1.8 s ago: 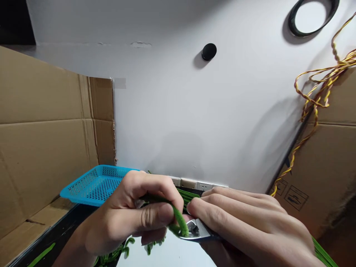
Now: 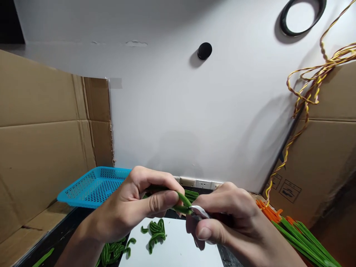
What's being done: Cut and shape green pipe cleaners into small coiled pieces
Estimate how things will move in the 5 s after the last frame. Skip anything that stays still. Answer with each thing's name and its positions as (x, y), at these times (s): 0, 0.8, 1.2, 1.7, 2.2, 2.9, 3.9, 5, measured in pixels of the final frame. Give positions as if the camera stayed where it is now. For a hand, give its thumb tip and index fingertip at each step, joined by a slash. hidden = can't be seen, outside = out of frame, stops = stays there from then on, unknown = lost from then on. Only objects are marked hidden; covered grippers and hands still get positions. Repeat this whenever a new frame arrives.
red-handled wire cutters: (202, 214) (201, 212) (202, 203) (198, 200) (195, 198) (200, 181) (196, 174) (220, 178)
green pipe cleaner: (183, 200) (182, 199) (179, 190) (178, 185) (177, 183) (176, 167) (183, 169) (184, 162)
left hand: (176, 196)/(183, 212) (177, 196)/(181, 213) (173, 189)/(176, 204) (171, 184)/(176, 198) (173, 180)/(174, 194) (186, 174)/(180, 181) (187, 178)/(183, 175) (185, 165)/(185, 172)
right hand: (194, 233)/(200, 247) (189, 228)/(210, 240) (179, 212)/(202, 225) (179, 199)/(191, 215) (170, 203)/(189, 213) (185, 175)/(204, 191) (189, 169)/(196, 183) (199, 172)/(190, 173)

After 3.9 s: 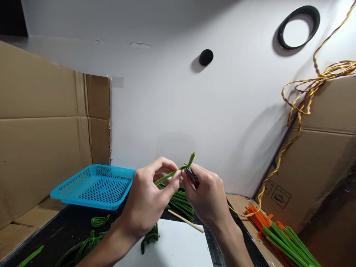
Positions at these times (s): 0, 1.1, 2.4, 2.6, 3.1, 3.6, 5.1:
red-handled wire cutters: (191, 176) (216, 181) (199, 185) (209, 178) (208, 190) (211, 199) (174, 216)
green pipe cleaner: (179, 170) (180, 163) (179, 183) (193, 194) (179, 178) (178, 178) hidden
left hand: (183, 179)/(178, 176) (181, 166)/(181, 173) (173, 183)/(171, 194) (173, 198)/(180, 215) (183, 185)/(175, 200) (180, 177)/(171, 193) (158, 161)/(156, 165)
right hand: (185, 171)/(191, 184) (194, 174)/(186, 174) (185, 178)/(198, 193) (190, 172)/(190, 177) (187, 188)/(177, 178) (189, 202)/(171, 186) (176, 226)/(183, 228)

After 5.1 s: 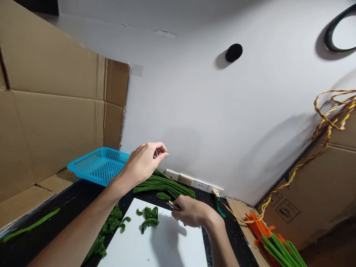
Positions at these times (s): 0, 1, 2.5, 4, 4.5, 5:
red-handled wire cutters: (177, 208) (176, 234) (174, 237) stops
green pipe cleaner: hidden (158, 158) (157, 151) (187, 156) (184, 153) (201, 165)
left hand: (168, 153)/(166, 157) (166, 143)/(164, 150) (168, 137)/(163, 146) (191, 152)/(188, 153) (190, 153)/(193, 150) (199, 166)/(213, 159)
right hand: (176, 217)/(184, 220) (167, 233)/(175, 230) (168, 204)/(166, 201) (192, 171)/(192, 174) (193, 174)/(188, 175) (193, 172)/(194, 169)

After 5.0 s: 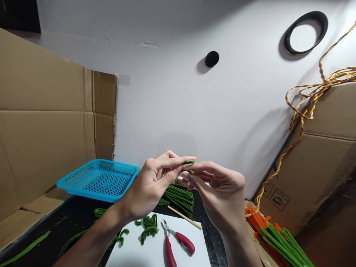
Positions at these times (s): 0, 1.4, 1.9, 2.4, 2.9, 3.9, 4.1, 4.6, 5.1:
green pipe cleaner: (189, 165) (186, 168) (186, 165) (187, 167) (189, 169) (187, 169) (186, 169) (185, 165) (182, 166)
left hand: (187, 166)/(199, 157) (183, 176)/(185, 168) (179, 170)/(182, 166) (180, 176)/(184, 177) (181, 175)/(182, 179) (181, 175)/(183, 176) (179, 175)/(182, 176) (184, 168)/(182, 159) (186, 165)/(184, 164)
right hand: (183, 172)/(183, 169) (189, 164)/(184, 169) (188, 172)/(190, 154) (189, 170)/(190, 156) (187, 175)/(188, 158) (188, 170)/(187, 169) (188, 167)/(187, 168) (194, 166)/(190, 169) (190, 169)/(186, 170)

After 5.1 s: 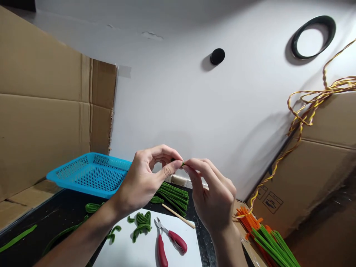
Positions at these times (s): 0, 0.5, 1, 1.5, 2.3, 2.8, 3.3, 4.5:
green pipe cleaner: (181, 164) (183, 164) (181, 164) (180, 162) (185, 160) (185, 163) (180, 159) (175, 161)
left hand: (186, 163)/(184, 162) (184, 161)/(189, 159) (183, 159)/(183, 160) (182, 155)/(186, 157) (185, 164)/(185, 157) (181, 166)/(183, 162) (186, 163)/(180, 153) (179, 161)/(178, 168)
right hand: (190, 167)/(185, 169) (187, 166)/(184, 167) (181, 168)/(181, 162) (184, 166)/(184, 166) (191, 163)/(187, 164) (188, 161)/(182, 166) (187, 160)/(183, 170) (180, 165)/(176, 163)

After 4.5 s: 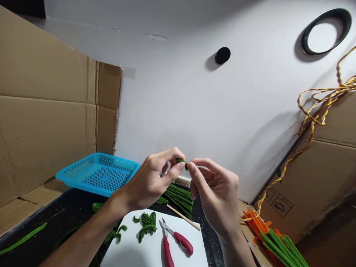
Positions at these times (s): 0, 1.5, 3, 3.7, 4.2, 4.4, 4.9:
green pipe cleaner: (181, 162) (187, 165) (185, 164) (188, 171) (181, 158) (183, 160) (186, 163)
left hand: (186, 163)/(184, 169) (185, 166)/(185, 174) (193, 166)/(178, 175) (176, 170)/(186, 176) (186, 162)/(182, 168) (189, 161)/(185, 171) (192, 169)/(189, 177)
right hand: (187, 166)/(183, 164) (185, 169)/(184, 168) (195, 172)/(194, 170) (185, 171)/(186, 175) (198, 166)/(193, 163) (195, 169)/(193, 163) (200, 169)/(195, 166)

